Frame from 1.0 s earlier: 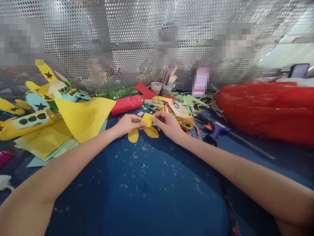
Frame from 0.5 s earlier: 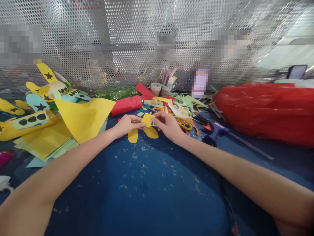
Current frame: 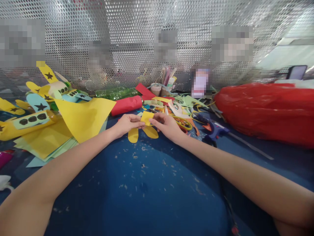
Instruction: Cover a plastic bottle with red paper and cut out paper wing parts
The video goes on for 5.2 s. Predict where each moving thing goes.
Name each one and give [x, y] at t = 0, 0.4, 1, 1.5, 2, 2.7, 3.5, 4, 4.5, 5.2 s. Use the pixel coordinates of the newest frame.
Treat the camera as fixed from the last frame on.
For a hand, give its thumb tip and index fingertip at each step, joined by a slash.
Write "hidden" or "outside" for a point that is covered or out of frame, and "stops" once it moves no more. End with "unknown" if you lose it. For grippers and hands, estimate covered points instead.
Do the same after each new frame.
right hand: [148, 120]/[150, 121] [145, 126]/[149, 128] [146, 125]/[150, 128] [146, 125]/[151, 128] [147, 124]/[150, 127] [151, 119]/[151, 121] [146, 126]/[148, 126] [147, 125]/[148, 124] [149, 120]/[150, 122] [151, 121]/[151, 126]

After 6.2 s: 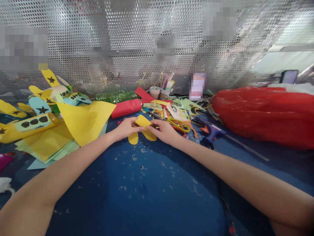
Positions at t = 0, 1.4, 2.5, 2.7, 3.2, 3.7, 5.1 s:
yellow paper strip: [143, 121] [148, 121] [141, 118] [139, 117] [136, 112] [134, 109] [138, 116]
red-handled scissors: hidden hidden [167, 127] [170, 123] [170, 100] [161, 120] [163, 124]
left hand: [148, 130]/[147, 124] [144, 129]/[144, 117] [141, 124]/[142, 111] [139, 121]/[141, 109] [137, 116]/[135, 102] [134, 115]/[136, 99] [137, 122]/[142, 108]
right hand: [147, 126]/[148, 130] [154, 116]/[156, 117] [169, 127]/[171, 123] [172, 122]/[175, 122] [166, 96]/[160, 111] [152, 121]/[166, 129] [152, 126]/[168, 133]

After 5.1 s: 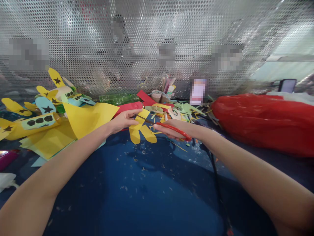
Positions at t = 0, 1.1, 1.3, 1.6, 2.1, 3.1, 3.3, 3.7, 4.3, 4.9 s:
yellow paper strip: [140, 119] [139, 118] [139, 118] [142, 119] [147, 129] [138, 143] [136, 145] [140, 143] stops
red-handled scissors: [164, 127] [164, 126] [170, 122] [168, 127] [161, 128] stops
left hand: [139, 124]/[144, 110] [138, 124]/[143, 111] [138, 124]/[143, 111] [139, 127]/[145, 113] [143, 133]/[152, 120] [138, 141]/[139, 137] [141, 151]/[139, 145] [138, 146]/[137, 147] stops
right hand: [154, 128]/[169, 136] [154, 130]/[169, 135] [158, 123]/[166, 130] [163, 124]/[170, 126] [155, 122]/[153, 118] [142, 146]/[140, 147] [142, 147]/[140, 149] [142, 146]/[145, 147] [147, 145]/[143, 145] [144, 147]/[143, 148]

